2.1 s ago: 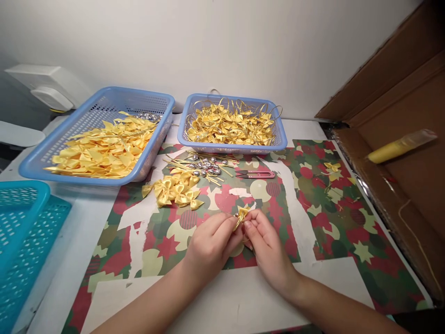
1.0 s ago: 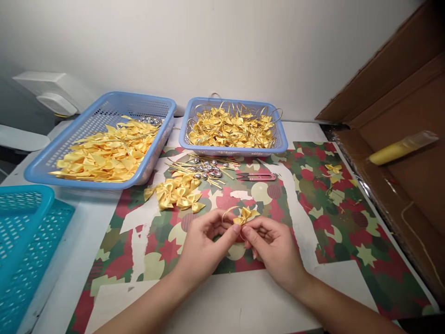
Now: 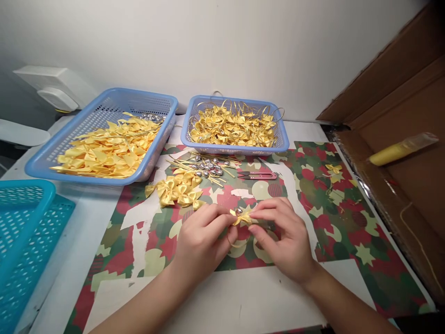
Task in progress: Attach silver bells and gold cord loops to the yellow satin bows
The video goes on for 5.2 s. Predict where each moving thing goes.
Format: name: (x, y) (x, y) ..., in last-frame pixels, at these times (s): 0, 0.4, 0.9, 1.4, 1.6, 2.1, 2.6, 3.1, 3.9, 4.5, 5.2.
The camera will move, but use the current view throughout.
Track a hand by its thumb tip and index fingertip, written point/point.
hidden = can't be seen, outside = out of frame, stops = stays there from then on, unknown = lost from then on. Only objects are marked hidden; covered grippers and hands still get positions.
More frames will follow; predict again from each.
yellow satin bow with bell and gold cord: (243, 217) (241, 220) (234, 207) (240, 204) (237, 202) (249, 197) (250, 200) (224, 184) (230, 187) (234, 189) (231, 191)
left hand: (234, 223)/(238, 226) (235, 224)/(238, 228) (226, 208)/(227, 213) (231, 206)/(233, 209) (231, 207)/(230, 210) (229, 207)/(255, 178) (251, 188)/(258, 177) (241, 172)/(242, 174) (244, 171)/(239, 157) (252, 180)/(250, 186) (241, 179)/(235, 192)
right hand: (254, 221)/(249, 218) (250, 222)/(244, 230) (264, 209)/(263, 217) (288, 136)/(282, 139) (284, 137)/(279, 139) (281, 158)/(270, 162) (272, 148)/(264, 147) (257, 153)/(250, 153) (248, 166)/(241, 169) (245, 170)/(238, 171) (249, 174)/(253, 182)

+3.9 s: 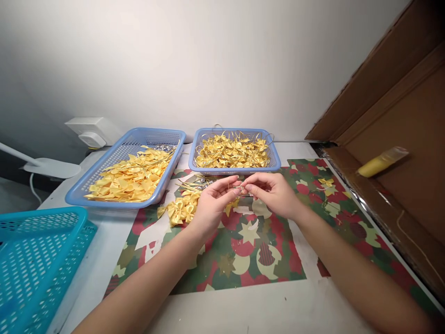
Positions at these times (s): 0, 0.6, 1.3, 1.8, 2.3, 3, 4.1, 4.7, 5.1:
yellow satin bow with bell and gold cord: (232, 204) (235, 206) (233, 208) (227, 214) (225, 215) (229, 209) (239, 212) (236, 213) (238, 223)
left hand: (242, 189)/(238, 178) (249, 197)/(249, 202) (240, 197)/(237, 209) (233, 198)/(229, 213) (230, 200)/(226, 213) (234, 194)/(235, 210) (233, 202)/(236, 199) (230, 207)/(231, 210) (234, 225)/(233, 232)
right hand: (245, 185)/(240, 188) (243, 189)/(237, 190) (247, 192)/(251, 199) (246, 188)/(249, 195) (244, 189)/(249, 196) (239, 191)/(238, 190) (244, 188)/(242, 191) (243, 185)/(242, 188) (252, 177)/(253, 180)

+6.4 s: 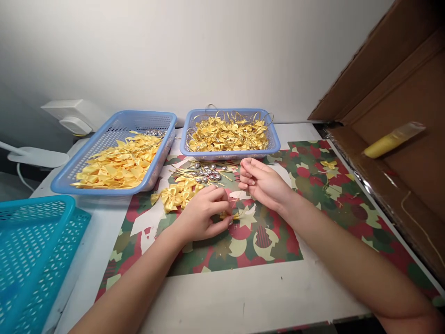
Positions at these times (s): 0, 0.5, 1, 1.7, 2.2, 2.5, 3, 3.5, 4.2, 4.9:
yellow satin bow with bell and gold cord: (234, 217) (233, 219) (229, 219) (228, 220) (225, 200) (225, 199) (229, 200) (231, 198) (229, 201) (229, 202)
left hand: (230, 214)/(232, 218) (228, 206)/(227, 210) (241, 181)/(242, 199) (241, 215)/(231, 220) (240, 192)/(233, 202) (239, 185)/(229, 198) (241, 187)/(231, 198) (239, 184)/(227, 197) (241, 185)/(230, 198) (232, 190)/(235, 191)
right hand: (239, 160)/(247, 169) (237, 162)/(243, 169) (228, 168)/(229, 173) (229, 167)/(229, 170) (242, 187)/(242, 190) (237, 198)/(237, 199) (236, 195)/(235, 199) (240, 197)/(239, 201) (234, 197)/(235, 203) (236, 196)/(237, 202)

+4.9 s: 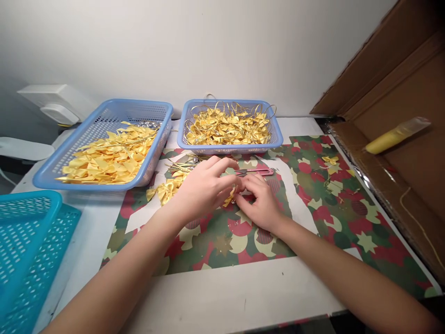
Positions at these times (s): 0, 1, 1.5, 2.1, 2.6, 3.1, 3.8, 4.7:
left hand: (233, 186)/(236, 187) (236, 185)/(234, 188) (237, 183)/(233, 187) (235, 183)/(231, 186) (233, 182)/(230, 187) (231, 176)/(227, 182) (229, 184)/(219, 199) (221, 173)/(207, 184)

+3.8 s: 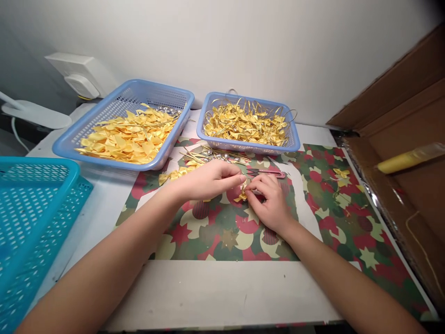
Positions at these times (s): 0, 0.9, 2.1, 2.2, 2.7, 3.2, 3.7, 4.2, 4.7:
yellow satin bow with bell and gold cord: (242, 195) (246, 198) (248, 195) (248, 196) (246, 197) (248, 196) (249, 196) (260, 191) (276, 188)
pink thread snips: (268, 173) (268, 173) (275, 192) (273, 192) (264, 191) (285, 185) stops
left hand: (246, 179)/(233, 193) (238, 168)/(221, 177) (239, 168)/(219, 179) (239, 168)/(219, 179) (240, 168)/(219, 179) (232, 197)/(217, 194) (241, 176)/(233, 181) (258, 200)/(254, 191) (271, 190)/(266, 189)
right hand: (248, 189)/(245, 196) (252, 193)/(253, 200) (276, 192)/(281, 194) (271, 194)/(279, 197) (264, 191)/(273, 196) (284, 185)/(289, 188) (242, 199)/(244, 198) (268, 203)/(257, 204) (269, 199)/(272, 202)

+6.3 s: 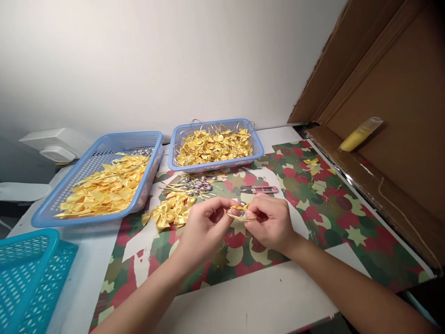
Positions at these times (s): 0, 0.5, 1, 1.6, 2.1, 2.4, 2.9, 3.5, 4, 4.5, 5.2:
yellow satin bow with bell and gold cord: (241, 208) (240, 207) (238, 212) (240, 212) (235, 207) (233, 203) (235, 206) (235, 209) (234, 209) (234, 210) (230, 206)
pink thread snips: (260, 190) (260, 190) (260, 190) (260, 190) (259, 189) (262, 189) (260, 204) (261, 207) (261, 207) (262, 207) (259, 209)
left hand: (237, 210)/(239, 211) (235, 216)/(236, 224) (230, 216)/(225, 233) (239, 216)/(232, 214) (239, 213)/(229, 206) (237, 210)/(224, 208) (241, 215)/(232, 213) (241, 216)/(233, 215) (240, 218)/(232, 216) (239, 218)/(232, 217) (237, 213)/(229, 213)
right hand: (249, 212)/(257, 226) (248, 209)/(255, 225) (247, 215)/(256, 230) (247, 215)/(255, 226) (254, 196)/(256, 191) (260, 191)/(263, 192) (260, 206)/(262, 209) (259, 208)/(262, 211) (258, 207)/(261, 212) (258, 207)/(262, 211) (256, 211)/(257, 206)

